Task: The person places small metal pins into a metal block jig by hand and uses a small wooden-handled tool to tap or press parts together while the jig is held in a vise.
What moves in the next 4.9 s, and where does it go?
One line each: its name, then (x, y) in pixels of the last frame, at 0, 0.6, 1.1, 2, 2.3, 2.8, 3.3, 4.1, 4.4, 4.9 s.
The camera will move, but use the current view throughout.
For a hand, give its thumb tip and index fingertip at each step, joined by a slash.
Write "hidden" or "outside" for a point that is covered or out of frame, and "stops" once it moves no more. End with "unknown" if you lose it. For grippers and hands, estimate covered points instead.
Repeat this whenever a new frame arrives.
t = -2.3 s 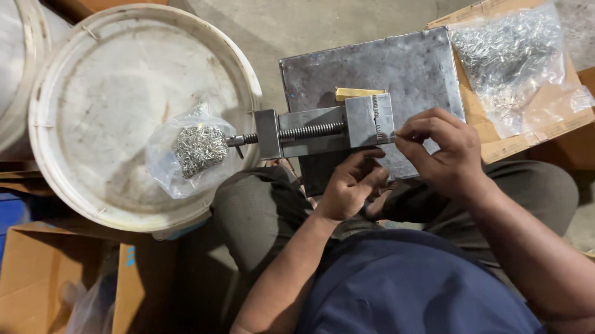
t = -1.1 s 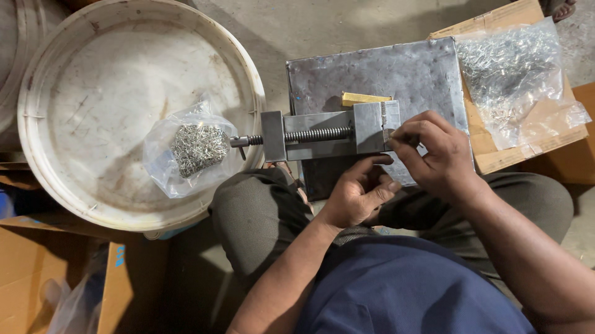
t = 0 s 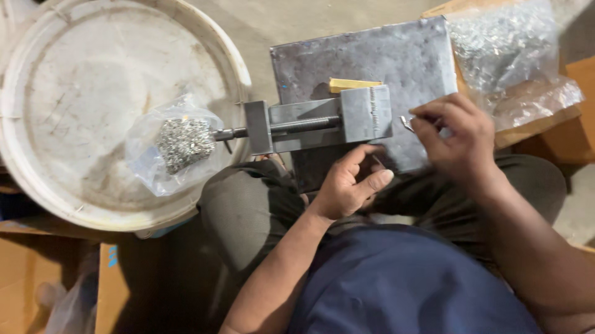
small metal pin: (408, 125) (408, 125) (407, 123) (402, 140) (389, 165) (389, 168) (382, 129) hidden hidden hidden
left hand: (385, 177)/(387, 158) (383, 177)/(383, 166) (385, 178)/(385, 167) (388, 176)/(388, 164) (399, 181)/(398, 169) (389, 177)/(384, 185) (393, 178)/(391, 171) stops
right hand: (415, 120)/(418, 112) (419, 123)/(421, 115) (416, 132)/(412, 124) (406, 143)/(410, 137) (397, 166)/(395, 164) (404, 171)/(403, 165) (391, 131)/(396, 125) (397, 125)/(398, 117) (416, 111)/(416, 104) (404, 122)/(403, 115)

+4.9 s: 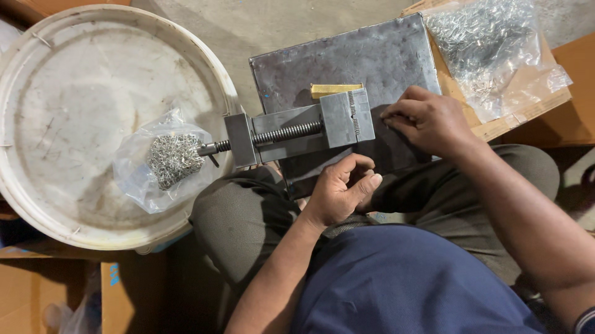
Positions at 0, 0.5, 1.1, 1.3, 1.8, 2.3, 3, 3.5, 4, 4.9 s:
small metal pin: (384, 121) (374, 164) (367, 134) (363, 133) (361, 135) hidden hidden hidden hidden hidden
large clear plastic bag of metal pins: (491, 54) (491, 54) (491, 54) (491, 54) (491, 54) (491, 54) (478, 47) (473, 57) (479, 55) (479, 55)
left hand: (378, 178)/(376, 175) (376, 173)/(380, 172) (376, 173)/(379, 170) (378, 175)/(380, 166) (381, 175)/(380, 165) (346, 184)/(345, 179) (312, 190)/(310, 185) (314, 193)/(311, 184) (314, 192)/(311, 182) (315, 191)/(312, 179)
right hand: (390, 121)/(388, 114) (384, 166)/(387, 159) (378, 137)/(382, 128) (373, 137)/(376, 128) (370, 136)/(371, 128) (495, 103)/(493, 95) (454, 92)/(463, 92) (476, 113)/(476, 105) (482, 84)/(482, 79) (477, 109)/(472, 96)

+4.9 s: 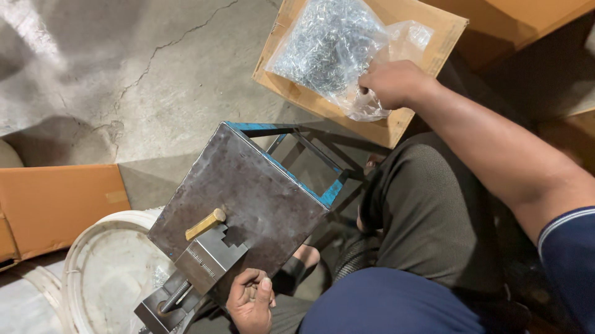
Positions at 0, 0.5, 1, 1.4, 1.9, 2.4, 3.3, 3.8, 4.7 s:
handful of small metal pins: hidden hidden hidden hidden hidden hidden (373, 70) (390, 65) (276, 188)
large clear plastic bag of metal pins: (339, 56) (339, 47) (338, 46) (340, 43) (339, 41) (338, 43) (346, 53) stops
left hand: (266, 282)/(259, 272) (268, 279)/(261, 270) (268, 276)/(262, 267) (274, 271)/(268, 265) (279, 256)/(272, 252) (279, 258)/(274, 254) (270, 273)/(263, 264) (282, 260)/(277, 257) (278, 258)/(275, 254)
right hand: (377, 98)/(366, 88) (379, 91)/(384, 95) (375, 92)/(374, 87) (342, 96)/(358, 79) (351, 83)/(358, 65) (343, 75)/(355, 74) (373, 54)/(369, 57) (372, 47)/(382, 54) (246, 171)/(258, 180)

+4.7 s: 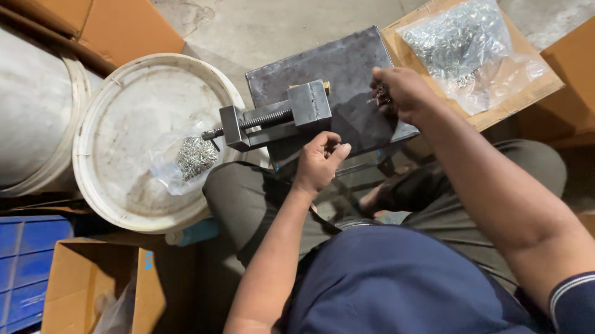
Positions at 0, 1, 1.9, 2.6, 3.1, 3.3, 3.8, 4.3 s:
handful of small metal pins: (382, 95) (365, 98) stops
small metal pin: hidden hidden (373, 117) (359, 134) (351, 146) (349, 147) (336, 139) (324, 116)
left hand: (348, 148)/(342, 146) (348, 149)/(342, 146) (353, 147)/(349, 138) (343, 141)/(348, 148) (340, 144)/(347, 151) (338, 144)/(342, 156) (321, 138)/(328, 147) (318, 138)/(326, 146)
right hand: (372, 66)/(372, 80) (367, 87)/(364, 78) (379, 117)/(381, 114) (370, 134)/(370, 123) (363, 146)/(362, 135) (361, 147)/(360, 138) (342, 137)/(343, 132) (329, 117)/(330, 110)

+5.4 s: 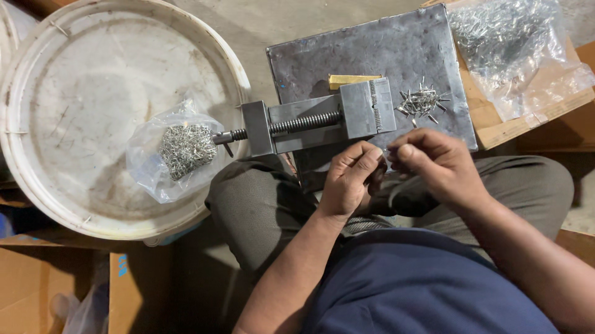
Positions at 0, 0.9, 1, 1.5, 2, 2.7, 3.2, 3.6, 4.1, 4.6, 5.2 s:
small metal pin: hidden hidden hidden hidden hidden hidden (410, 146) (400, 159) (389, 160) (396, 164) (386, 133)
left hand: (375, 154)/(381, 163) (387, 156)/(394, 144) (387, 156)/(395, 142) (384, 156)/(392, 141) (378, 168)/(378, 171) (382, 167)/(382, 167) (385, 162)/(388, 146) (396, 165)/(401, 164) (387, 174)/(392, 167) (393, 173)/(393, 174) (392, 165)/(395, 144)
right hand: (401, 152)/(393, 149) (389, 128)/(394, 119) (389, 129)/(392, 120) (409, 128)/(406, 117) (397, 138)/(395, 117) (411, 151)/(411, 133) (411, 149)/(408, 149) (408, 158)/(405, 155) (398, 162)/(396, 164) (405, 163)/(401, 162) (399, 141)/(405, 133)

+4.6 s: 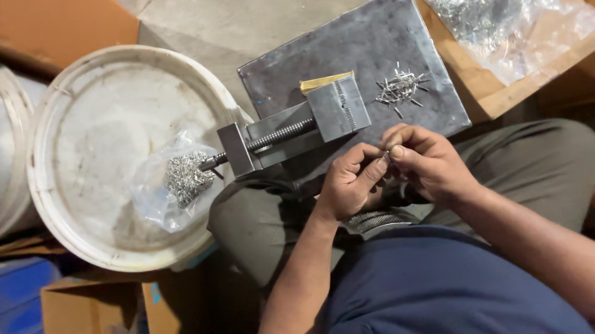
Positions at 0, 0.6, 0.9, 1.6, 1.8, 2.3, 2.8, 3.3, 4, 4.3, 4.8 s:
small metal pin: (386, 154) (365, 126) (358, 126) hidden hidden hidden hidden hidden hidden hidden hidden
left hand: (384, 164)/(386, 165) (380, 157)/(381, 135) (381, 156)/(383, 130) (382, 164)/(376, 133) (377, 164)/(373, 134) (375, 166)/(370, 130) (355, 191)/(355, 181) (186, 143)/(209, 147) (204, 168)/(189, 160) (209, 167)/(200, 159) (219, 106)/(213, 116)
right hand: (395, 152)/(391, 151) (379, 132)/(382, 123) (368, 129)/(368, 116) (399, 130)/(399, 123) (404, 140)/(403, 131) (399, 144)/(399, 132) (400, 145)/(401, 134) (387, 145)/(390, 135) (385, 147)/(386, 138) (386, 144)/(391, 136) (306, 148)/(290, 69)

